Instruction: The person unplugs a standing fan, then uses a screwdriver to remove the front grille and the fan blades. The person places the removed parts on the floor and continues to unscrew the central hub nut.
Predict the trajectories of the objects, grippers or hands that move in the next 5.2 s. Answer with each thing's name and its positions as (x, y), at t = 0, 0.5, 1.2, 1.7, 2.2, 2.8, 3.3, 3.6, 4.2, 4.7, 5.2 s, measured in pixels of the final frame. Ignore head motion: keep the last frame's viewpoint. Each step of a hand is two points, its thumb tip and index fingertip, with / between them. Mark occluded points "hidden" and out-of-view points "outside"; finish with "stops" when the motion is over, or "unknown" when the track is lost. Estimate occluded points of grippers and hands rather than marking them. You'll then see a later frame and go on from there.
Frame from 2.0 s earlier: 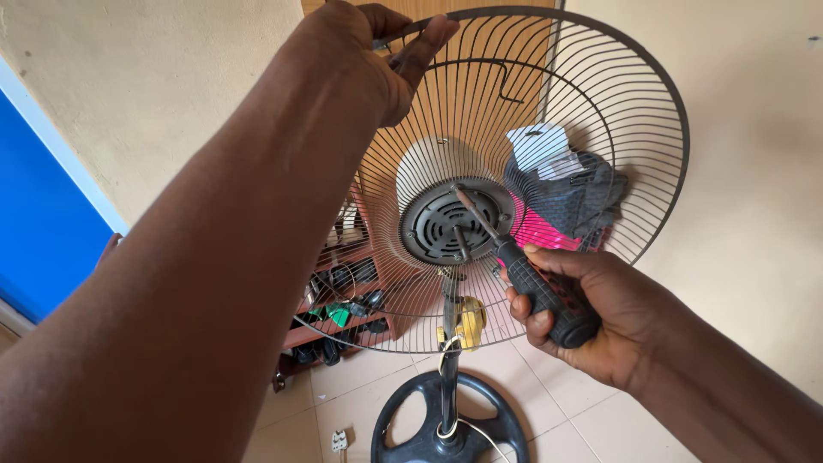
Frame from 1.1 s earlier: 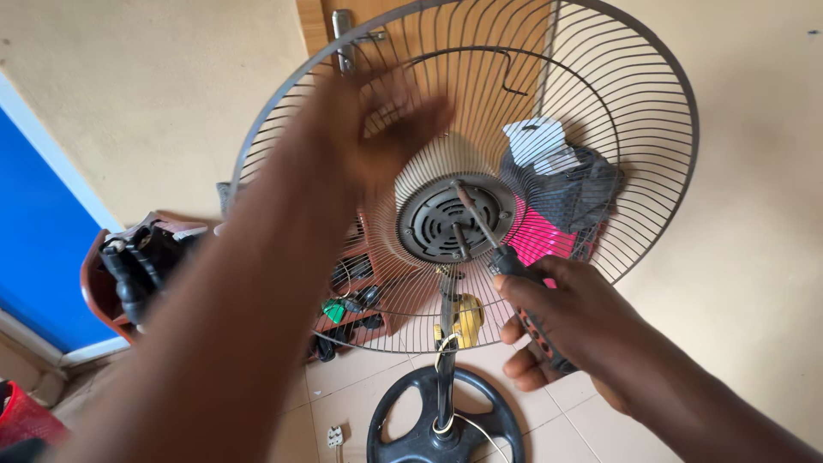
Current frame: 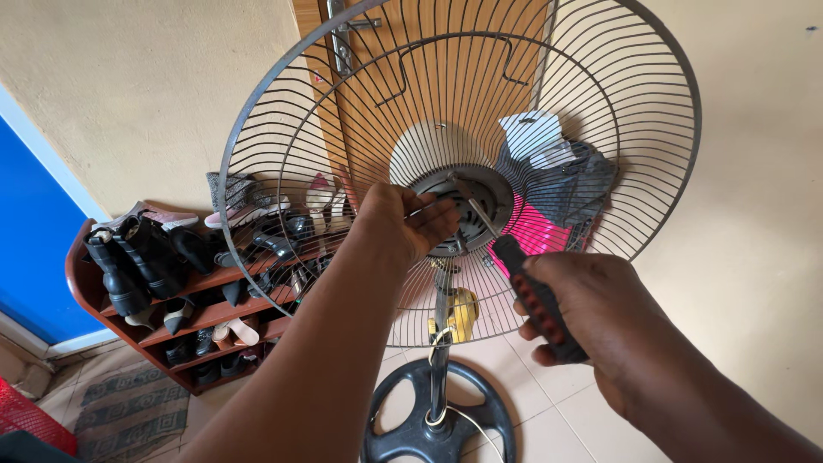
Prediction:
black and red screwdriver: (513, 260) (521, 267) (525, 264) (523, 265) (515, 265) (511, 266) (510, 272) stops
left hand: (408, 199)/(428, 200) (387, 250)/(418, 248) (413, 294)/(435, 286) (408, 243)/(433, 238) (441, 214)/(459, 229) (487, 224)/(492, 232) (514, 230)/(484, 248) (506, 227)/(499, 239) (506, 241)/(492, 252) (511, 243)/(497, 275) (503, 247)/(507, 268)
right hand: (532, 267)/(526, 297) (511, 282)/(515, 290) (518, 279)/(523, 292) (547, 269)/(537, 299) (512, 291)/(518, 307) (542, 275)/(501, 304) (524, 272)/(500, 304) (538, 283)/(492, 307) (537, 273)/(520, 309) (535, 294)/(518, 323) (551, 301)/(526, 325)

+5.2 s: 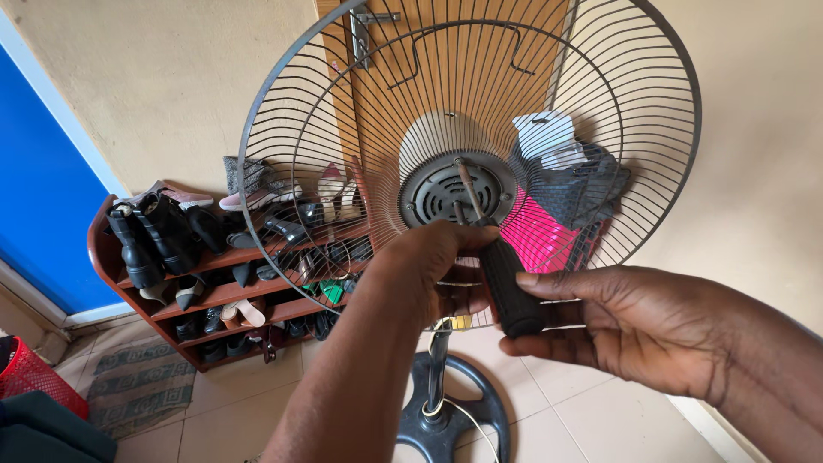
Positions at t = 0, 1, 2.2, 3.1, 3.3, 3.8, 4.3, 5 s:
black and red screwdriver: (496, 255) (497, 252) (509, 242) (505, 247) (502, 246) (500, 245) (506, 246) (495, 254)
left hand: (493, 229)/(496, 250) (505, 224)/(503, 245) (507, 218)/(514, 231) (511, 224)/(504, 234) (521, 225)/(512, 243) (503, 222)/(488, 242) (504, 224)/(504, 235) (499, 232)/(494, 246)
right hand: (531, 276)/(510, 303) (509, 261)/(499, 294) (535, 225)/(506, 260) (553, 253)/(523, 279) (532, 243)/(506, 274) (533, 255)/(510, 271) (543, 247)/(515, 278) (526, 269)/(503, 296)

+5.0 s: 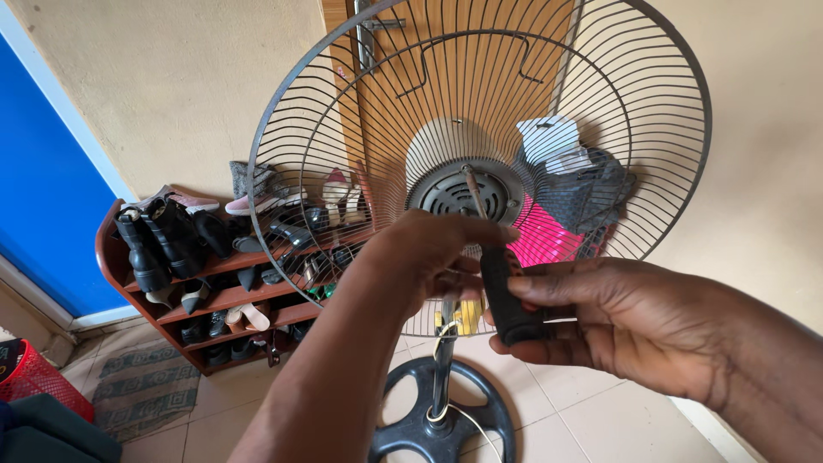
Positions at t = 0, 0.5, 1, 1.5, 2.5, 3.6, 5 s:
left hand: (500, 238)/(495, 252) (492, 231)/(492, 242) (493, 226)/(492, 233) (500, 227)/(484, 248) (496, 228)/(486, 252) (496, 226)/(489, 243) (526, 237)/(502, 245)
right hand: (527, 276)/(504, 302) (543, 280)/(518, 298) (535, 263)/(486, 294) (507, 266)/(488, 303) (530, 285)/(509, 310) (535, 280)/(509, 304) (564, 283)/(521, 306)

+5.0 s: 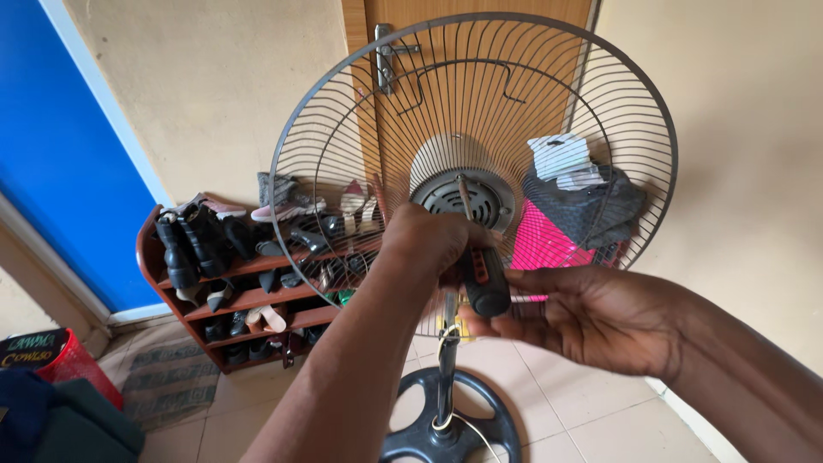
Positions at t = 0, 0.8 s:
left hand: (494, 233)/(474, 240) (498, 237)/(489, 252)

